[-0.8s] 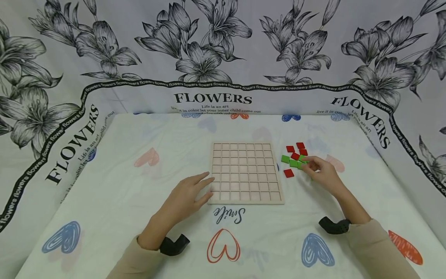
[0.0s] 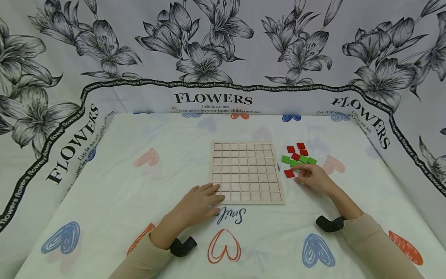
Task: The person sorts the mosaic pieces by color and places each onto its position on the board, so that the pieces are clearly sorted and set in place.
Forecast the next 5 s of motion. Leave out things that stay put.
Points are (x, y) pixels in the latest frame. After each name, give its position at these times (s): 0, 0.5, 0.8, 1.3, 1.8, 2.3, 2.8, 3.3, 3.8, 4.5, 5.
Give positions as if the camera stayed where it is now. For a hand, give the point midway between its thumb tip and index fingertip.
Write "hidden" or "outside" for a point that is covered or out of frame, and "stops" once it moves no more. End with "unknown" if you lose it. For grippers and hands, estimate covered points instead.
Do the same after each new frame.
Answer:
red square tile: (289, 174) (289, 174) (290, 174) (280, 178) (276, 186) (275, 183) (265, 178) (255, 175) (245, 169) (233, 163) (224, 161)
right hand: (289, 175) (289, 176) (290, 177) (279, 182) (276, 188) (274, 186) (265, 182) (255, 178) (245, 172) (232, 165) (221, 163)

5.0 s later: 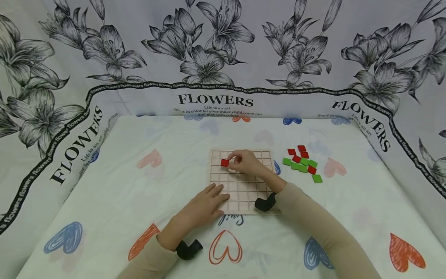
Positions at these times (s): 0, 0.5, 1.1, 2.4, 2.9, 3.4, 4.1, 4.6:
red square tile: (225, 163) (220, 162) (215, 161) stops
right hand: (223, 165) (218, 163) (214, 162) (220, 162) (231, 170) (250, 173) (284, 170) (299, 172)

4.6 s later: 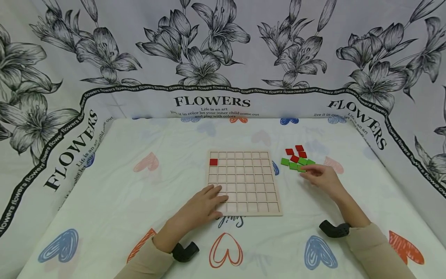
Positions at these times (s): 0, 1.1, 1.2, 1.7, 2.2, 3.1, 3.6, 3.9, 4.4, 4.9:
red square tile: hidden (310, 169) (310, 170) (310, 169) (310, 169) (304, 166) (295, 166) (289, 166) (281, 165) (269, 165)
right hand: (297, 172) (311, 170) (310, 170) (309, 172) (310, 172) (304, 168) (295, 169) (289, 168) (280, 168) (267, 168)

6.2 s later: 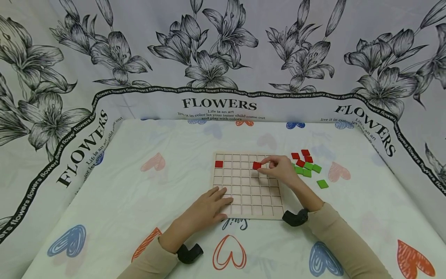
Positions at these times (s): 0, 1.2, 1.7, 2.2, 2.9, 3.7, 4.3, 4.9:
red square tile: (256, 166) (242, 164) (235, 164) (231, 165) stops
right hand: (255, 168) (240, 166) (232, 166) (228, 166) (224, 165) (224, 165) (225, 165) (232, 166)

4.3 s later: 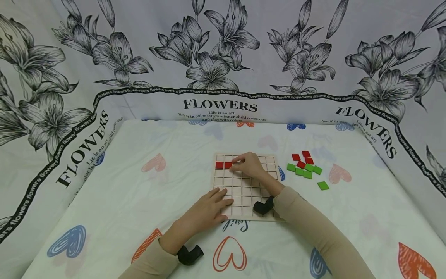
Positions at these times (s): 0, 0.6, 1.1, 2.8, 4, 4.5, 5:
right hand: (225, 166) (233, 167) (242, 166) (279, 154) (302, 151) stops

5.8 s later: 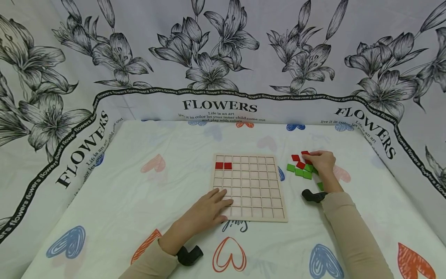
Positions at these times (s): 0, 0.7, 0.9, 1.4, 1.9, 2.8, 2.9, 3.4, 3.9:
red square tile: (305, 153) (305, 153) (303, 153) (298, 155) (294, 155) (287, 157) (286, 158) (282, 161) (277, 162)
right hand: (305, 155) (304, 154) (303, 155) (297, 156) (293, 157) (285, 160) (284, 160) (280, 163) (275, 165)

